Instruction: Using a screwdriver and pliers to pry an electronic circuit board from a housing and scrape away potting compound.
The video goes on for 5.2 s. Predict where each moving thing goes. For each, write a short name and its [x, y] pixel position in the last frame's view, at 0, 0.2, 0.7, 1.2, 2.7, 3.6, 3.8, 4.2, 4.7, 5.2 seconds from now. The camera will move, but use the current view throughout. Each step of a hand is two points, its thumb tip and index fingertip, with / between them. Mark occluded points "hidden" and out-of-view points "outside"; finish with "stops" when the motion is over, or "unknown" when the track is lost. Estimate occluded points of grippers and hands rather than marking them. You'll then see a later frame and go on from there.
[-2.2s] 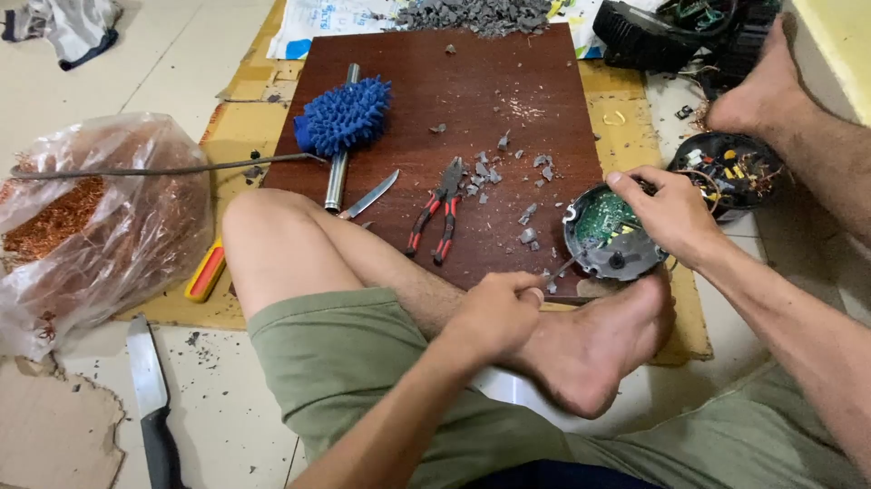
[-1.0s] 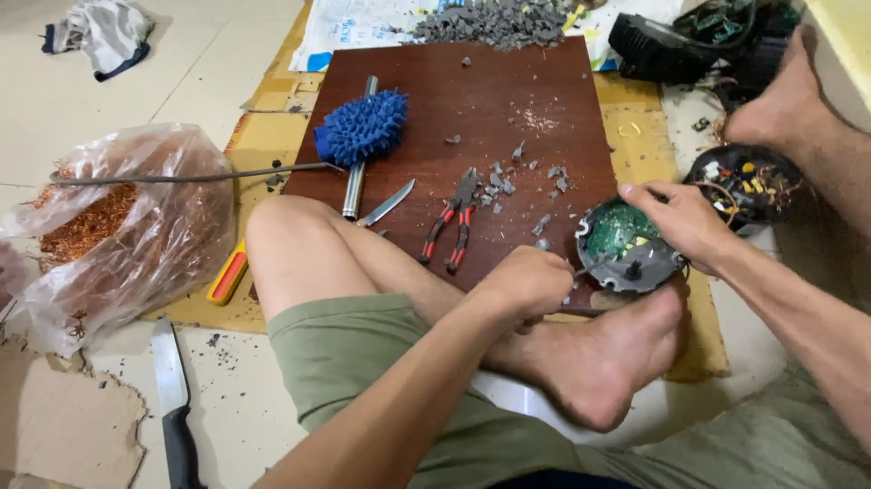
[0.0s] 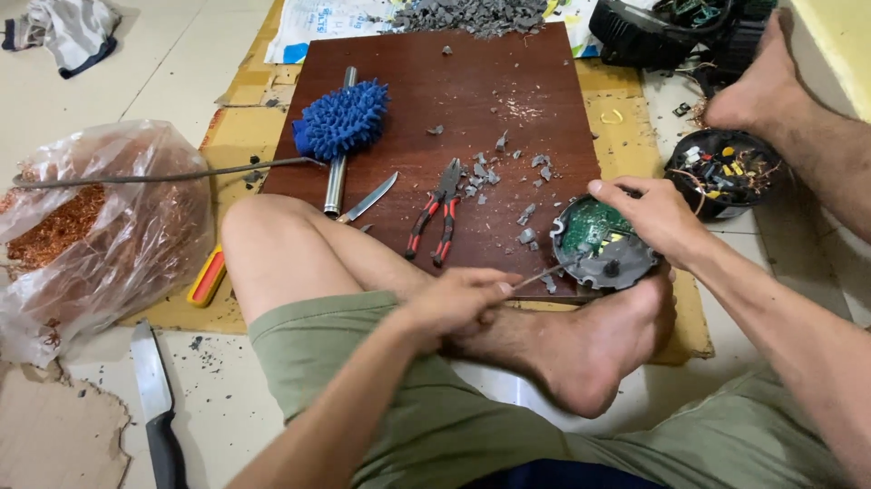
blue-handled screwdriver: [520, 285] [546, 287] [509, 283] [539, 280] hidden [515, 272] [518, 270] [510, 276] [533, 277] [558, 282]
left hand: [511, 288]/[517, 278] [526, 322]/[543, 300] [499, 283]/[510, 275] [529, 298]/[540, 282] [551, 280]/[549, 279] [499, 281]/[512, 271] [509, 272]/[524, 261] [495, 283]/[507, 270] [522, 285]/[534, 274] [534, 326]/[550, 289]
right hand: [590, 181]/[598, 190] [594, 177]/[603, 187] [582, 190]/[590, 195] [587, 183]/[598, 187] [586, 177]/[597, 181] [602, 177]/[611, 183] [603, 178]/[612, 185] [590, 182]/[600, 191] [594, 184]/[602, 191] [602, 175]/[620, 185]

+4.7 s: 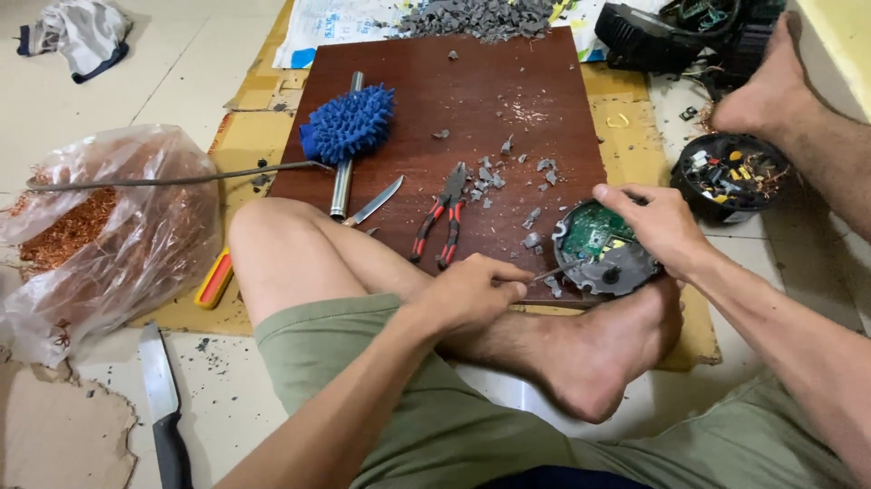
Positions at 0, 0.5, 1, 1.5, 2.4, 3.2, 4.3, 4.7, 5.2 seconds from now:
round black housing with green circuit board: [606, 246] [612, 236] [616, 239] [613, 230] [593, 243] [618, 231] [619, 223] stops
blue-handled screwdriver: [533, 280] [559, 285] [551, 283] [555, 287] [527, 269] [565, 281] [470, 199] [459, 182] [402, 187]
left hand: [523, 288]/[535, 276] [535, 329]/[550, 291] [531, 302]/[543, 286] [549, 291]/[550, 277] [509, 279]/[523, 273] [553, 305]/[562, 284] [455, 232]/[440, 203] [427, 206]/[431, 196] [445, 228]/[416, 208]
right hand: [594, 187]/[602, 194] [602, 178]/[621, 188] [610, 179]/[625, 187] [607, 173]/[628, 188] [583, 196]/[591, 188] [618, 176]/[634, 186] [652, 173]/[656, 185] stops

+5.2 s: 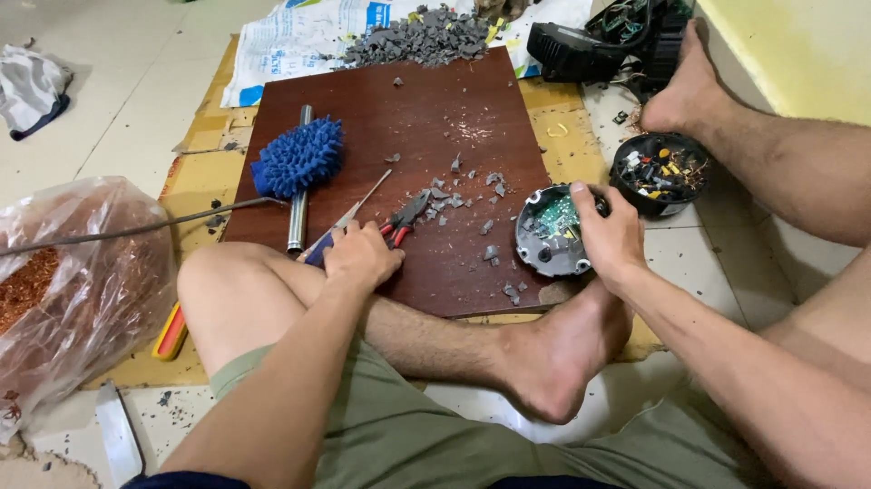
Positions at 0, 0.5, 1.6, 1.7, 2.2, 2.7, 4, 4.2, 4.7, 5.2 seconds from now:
round black housing with green circuit board: [561, 231] [553, 235] [546, 236] [550, 233] [542, 233] [532, 235] [526, 238] [530, 240] stops
red and black pliers: [399, 224] [448, 221] [524, 264] [517, 260] [495, 255] [500, 257] [483, 262] [489, 267] [488, 268] [487, 276]
left hand: [402, 252]/[373, 236] [432, 246]/[425, 230] [549, 260]/[557, 276] [542, 275]/[537, 288] [490, 284]/[475, 274] [498, 282]/[480, 277] [472, 282]/[460, 276] [473, 282]/[468, 265] [465, 277]/[463, 258] [496, 304]/[495, 312]
right hand: [577, 183]/[586, 190] [565, 195]/[579, 194] [564, 202]/[573, 210] [575, 196]/[581, 201] [548, 202]/[565, 189] [526, 214]/[547, 192] [528, 213]/[542, 196] stops

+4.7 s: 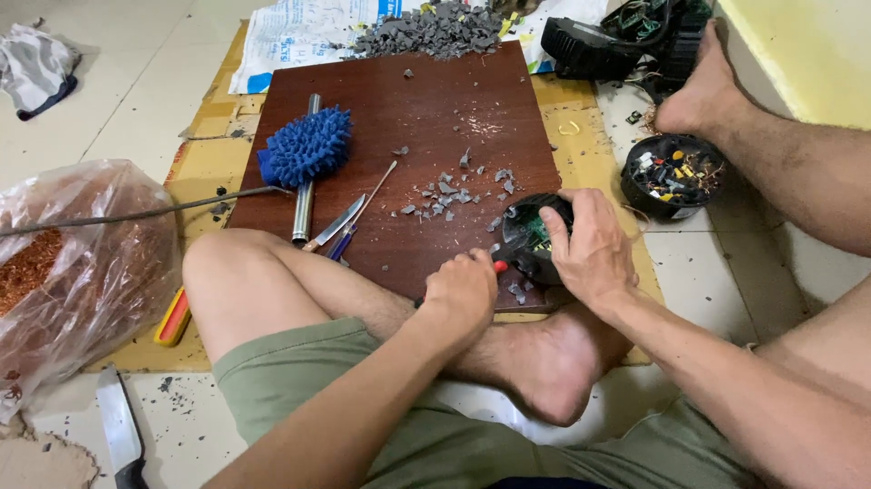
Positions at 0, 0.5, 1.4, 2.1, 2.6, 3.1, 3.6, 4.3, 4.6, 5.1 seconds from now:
round black housing with green circuit board: [542, 238] [547, 236] [541, 236] [547, 233] [547, 233] [544, 227] [561, 164] [581, 173] stops
red and black pliers: [498, 266] [498, 274] [482, 272] [446, 284] [445, 287] [413, 226] [377, 227] [372, 235] stops
blue microfiber mitt: [306, 147] [306, 147] [306, 147] [306, 147] [306, 147] [306, 147] [306, 147] [306, 147] [319, 132] [549, 277]
left hand: [474, 274]/[471, 255] [505, 304]/[503, 311] [495, 296]/[494, 302] [464, 278]/[466, 283] [460, 273]/[474, 299] [432, 236]/[395, 221] [395, 239]/[368, 232] [335, 198]/[330, 183] [334, 165]/[319, 150] [449, 244]/[435, 216]
right hand: [544, 211]/[561, 197] [544, 206]/[562, 193] [527, 232]/[523, 215] [572, 184]/[579, 185] [636, 137]/[631, 144] [546, 225]/[576, 206] [577, 155]/[594, 163] [598, 180]/[624, 191] [618, 182]/[634, 179] [555, 285]/[556, 266]

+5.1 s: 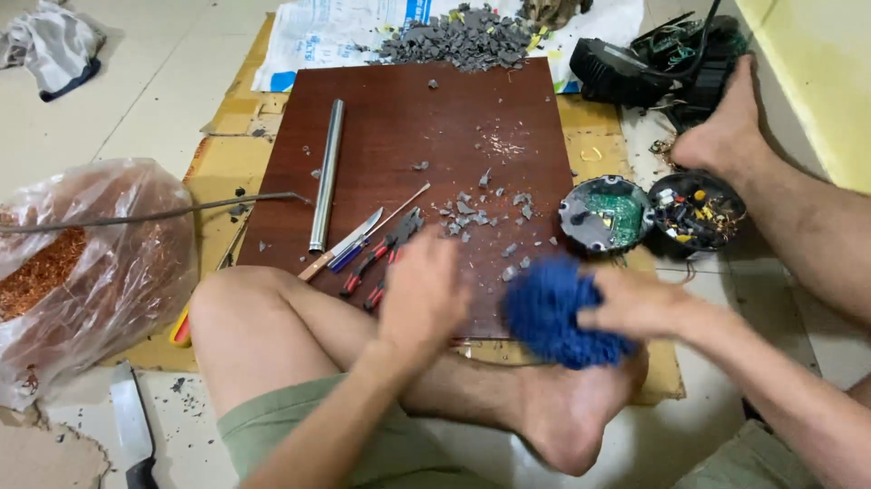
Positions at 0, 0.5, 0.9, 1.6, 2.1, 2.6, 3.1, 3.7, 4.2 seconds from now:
round black housing with green circuit board: [606, 213] [606, 213] [606, 213] [606, 213] [606, 213] [606, 213] [606, 213] [598, 208] [578, 262]
blue-handled screwdriver: [376, 228] [376, 228] [376, 228] [355, 198] [352, 203] [346, 231] [354, 240] [354, 240] [378, 242]
red and black pliers: [385, 253] [392, 244] [392, 239] [373, 233] [372, 234] [371, 247] [382, 264] [382, 247] [390, 261]
blue microfiber mitt: [562, 314] [481, 124] [540, 271] [444, 259] [459, 220] [485, 175] [320, 213] [263, 245] [263, 245]
small wooden-handled knife: [340, 246] [340, 246] [340, 246] [335, 229] [333, 239] [330, 252] [331, 253] [331, 254] [352, 234]
left hand: [466, 277]/[455, 248] [396, 273]/[372, 248] [394, 266]/[373, 244] [385, 256]/[357, 244] [390, 259]/[352, 247] [393, 280]/[353, 260] [284, 202]/[272, 204] [408, 281]/[377, 260] [350, 255]/[344, 260]
right hand: [568, 324]/[569, 302] [506, 146]/[504, 104] [542, 337]/[544, 292] [466, 287]/[446, 274] [483, 244]/[480, 213] [486, 185]/[500, 166] [508, 210]/[510, 232] [606, 213]/[637, 209] [578, 271]/[609, 241]

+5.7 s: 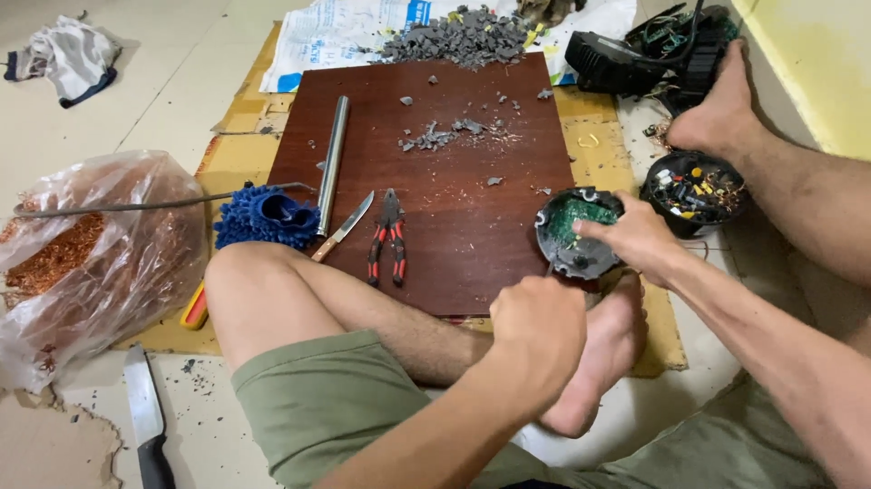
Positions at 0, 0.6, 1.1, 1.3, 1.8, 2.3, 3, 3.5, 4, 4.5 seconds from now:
blue-handled screwdriver: [550, 272] [540, 289] [552, 286] [528, 289] [522, 301] [534, 289] [550, 275] [521, 285] [539, 278] [547, 271]
left hand: [557, 313]/[554, 323] [534, 307]/[531, 306] [519, 321]/[522, 327] [504, 329]/[502, 318] [499, 321]/[511, 325] [533, 293]/[532, 296] [537, 297]/[538, 289] [500, 294]/[513, 289] [532, 297]/[535, 294] [538, 313]/[535, 285]
right hand: [567, 224]/[601, 201] [584, 229]/[627, 207] [563, 240]/[591, 216] [568, 237]/[599, 219] [570, 233]/[609, 209] [585, 231]/[612, 216] [583, 229]/[619, 219] [567, 240]/[601, 221] [569, 221]/[611, 201] [583, 218]/[630, 209]

